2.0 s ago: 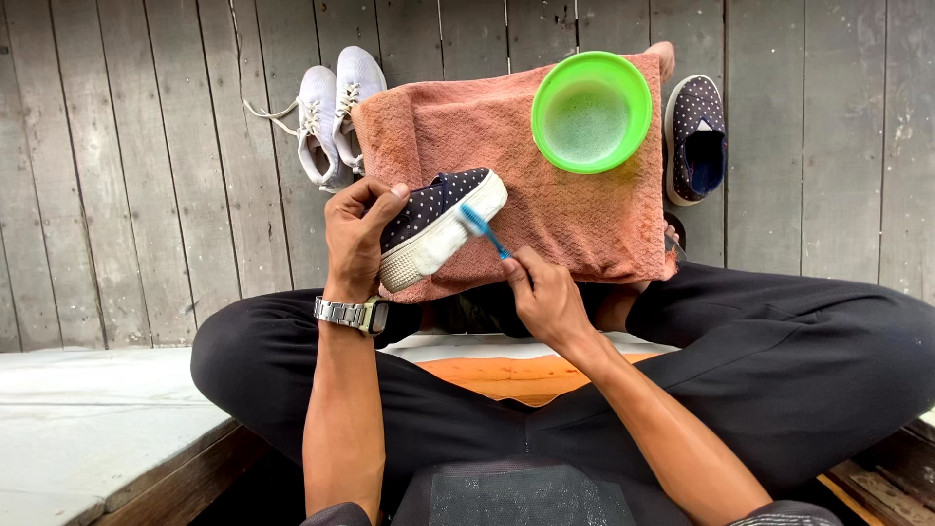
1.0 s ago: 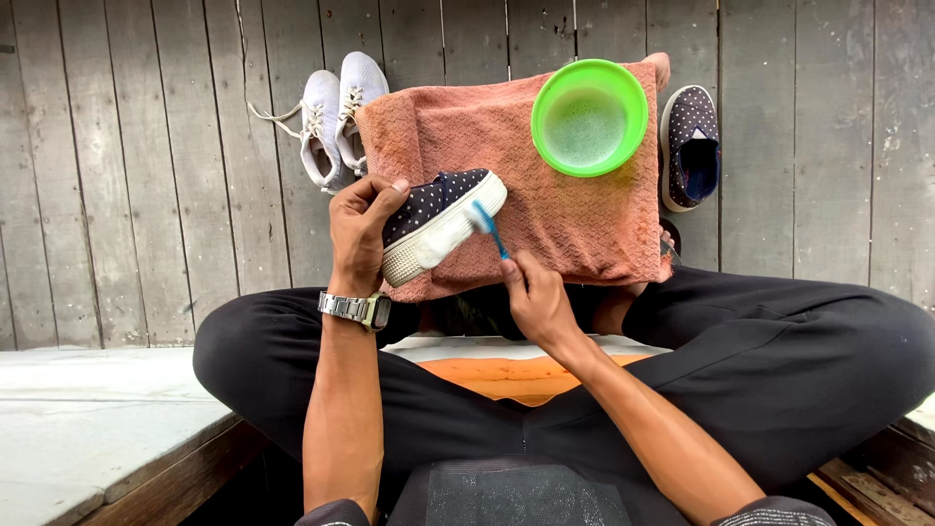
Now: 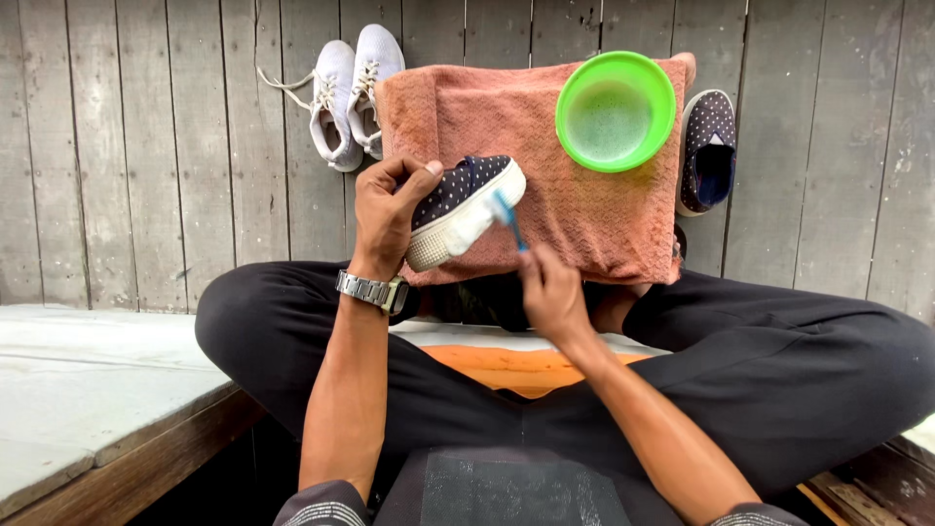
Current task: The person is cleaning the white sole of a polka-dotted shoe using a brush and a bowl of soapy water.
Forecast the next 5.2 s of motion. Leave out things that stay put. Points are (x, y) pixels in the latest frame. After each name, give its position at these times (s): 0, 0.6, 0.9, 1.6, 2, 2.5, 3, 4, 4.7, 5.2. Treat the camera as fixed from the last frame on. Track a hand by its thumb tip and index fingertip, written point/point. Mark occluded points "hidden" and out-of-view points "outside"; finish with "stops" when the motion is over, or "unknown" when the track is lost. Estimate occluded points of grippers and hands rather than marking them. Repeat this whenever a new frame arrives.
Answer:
blue toothbrush: (514, 226) (513, 231) (506, 237) (490, 253) (519, 215) (517, 224) (499, 234) (511, 226) (532, 205) (503, 225)
right hand: (520, 261)/(518, 279) (519, 264)/(515, 284) (515, 273)/(513, 290) (510, 283)/(507, 313) (531, 250)/(526, 269) (522, 257)/(523, 274) (517, 263)/(517, 280) (520, 255)/(523, 274) (536, 241)/(535, 262) (520, 253)/(521, 272)

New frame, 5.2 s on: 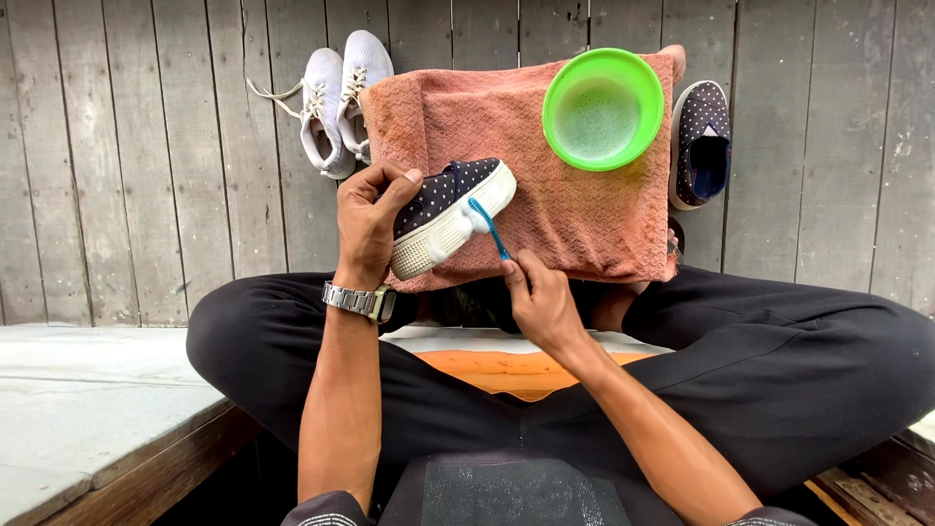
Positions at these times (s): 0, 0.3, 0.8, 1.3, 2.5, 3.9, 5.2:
blue toothbrush: (494, 231) (492, 231) (522, 206) (497, 223) (530, 203) (500, 235) (486, 251)
right hand: (511, 258)/(513, 277) (510, 257)/(514, 276) (530, 239)/(531, 259) (512, 249)/(517, 270) (539, 233)/(537, 256) (515, 269)/(519, 291) (504, 281)/(502, 304)

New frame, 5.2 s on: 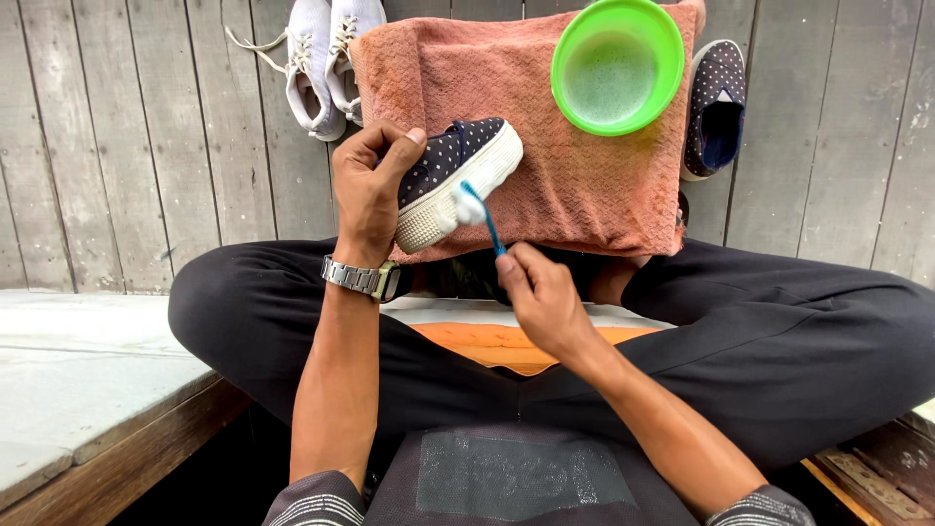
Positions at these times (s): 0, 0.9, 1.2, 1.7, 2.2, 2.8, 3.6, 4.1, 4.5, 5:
blue toothbrush: (488, 221) (493, 217) (506, 204) (524, 190) (523, 191) (499, 216) (481, 242) (487, 225) (496, 213) (505, 205)
left hand: (420, 128)/(419, 157) (424, 130)/(422, 160) (425, 131)/(423, 159) (419, 128)/(415, 155) (400, 124)/(399, 150) (397, 125)/(397, 148) (398, 123)/(395, 149) (403, 125)/(398, 151) (406, 127)/(401, 152) (415, 126)/(411, 155)
right hand: (506, 253)/(503, 277) (514, 244)/(524, 253) (524, 229)/(533, 239) (540, 221)/(537, 234) (519, 226)/(504, 249) (497, 249)/(481, 277) (490, 274)/(474, 303) (501, 257)/(493, 284) (511, 244)/(511, 260) (525, 234)/(524, 252)

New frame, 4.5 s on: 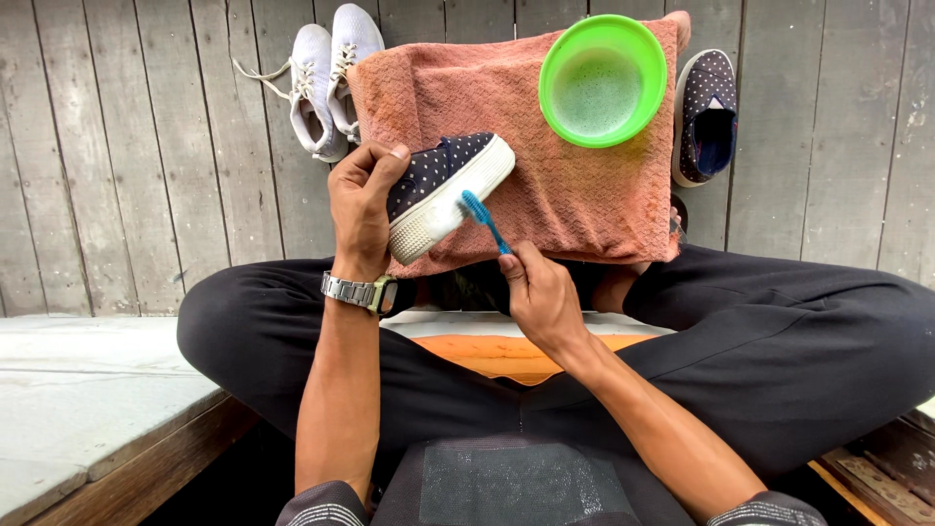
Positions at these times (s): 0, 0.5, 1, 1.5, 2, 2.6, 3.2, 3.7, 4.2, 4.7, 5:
blue toothbrush: (491, 225) (499, 218) (513, 202) (498, 221) (487, 228) (499, 213) (496, 217) (488, 221) (500, 207) (506, 204) (507, 201)
right hand: (507, 255)/(508, 270) (519, 245)/(520, 262) (520, 240)/(524, 245) (512, 252)/(508, 267) (505, 259)/(509, 269) (514, 244)/(518, 254) (511, 247)/(519, 256) (506, 251)/(513, 259) (516, 238)/(521, 248) stops

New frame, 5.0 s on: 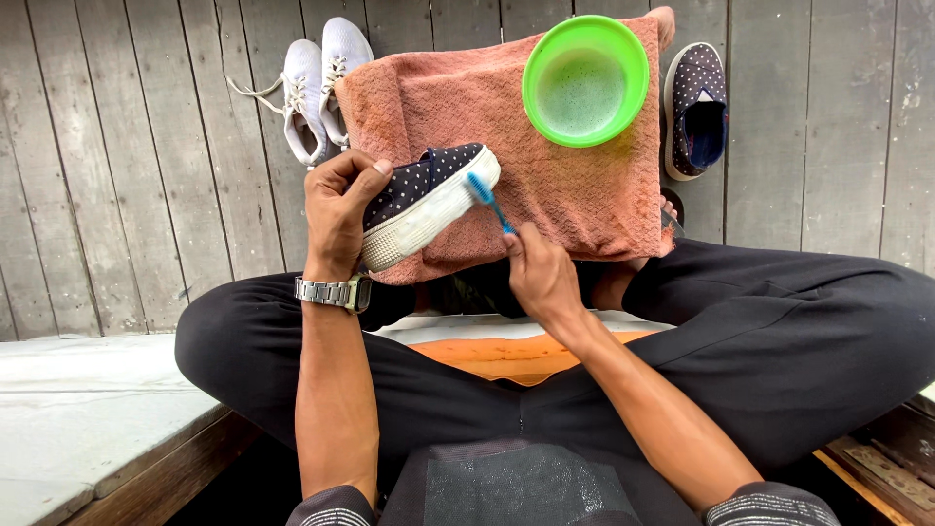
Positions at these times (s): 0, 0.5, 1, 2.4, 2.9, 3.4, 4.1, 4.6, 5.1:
blue toothbrush: (495, 206) (481, 218) (493, 205) (505, 195) (511, 193) (499, 207) (487, 220) (488, 218) (492, 212)
left hand: (390, 164)/(385, 188) (389, 160)/(387, 187) (389, 162)/(386, 187) (390, 164)/(395, 180) (365, 157)/(375, 127) (382, 168)/(394, 154) (391, 171)/(393, 195) (381, 175)/(381, 200) (375, 174)/(376, 199)
right hand: (504, 243)/(510, 249) (499, 247)/(505, 256) (505, 232)/(512, 248) (514, 227)/(516, 244) (517, 228)/(516, 248) (513, 237)/(506, 263) (500, 251)/(498, 270) (498, 251)/(495, 268) (499, 247)/(495, 262)

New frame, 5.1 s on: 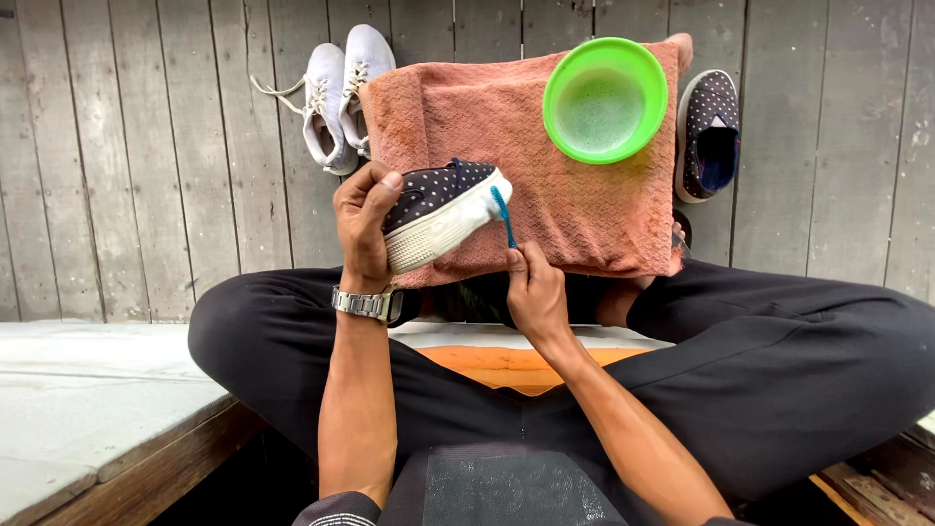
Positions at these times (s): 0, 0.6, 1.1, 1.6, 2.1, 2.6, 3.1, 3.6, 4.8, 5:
blue toothbrush: (507, 221) (509, 218) (510, 215) (492, 231) (500, 224) (504, 218) (488, 232) (494, 231) (494, 227) (499, 222)

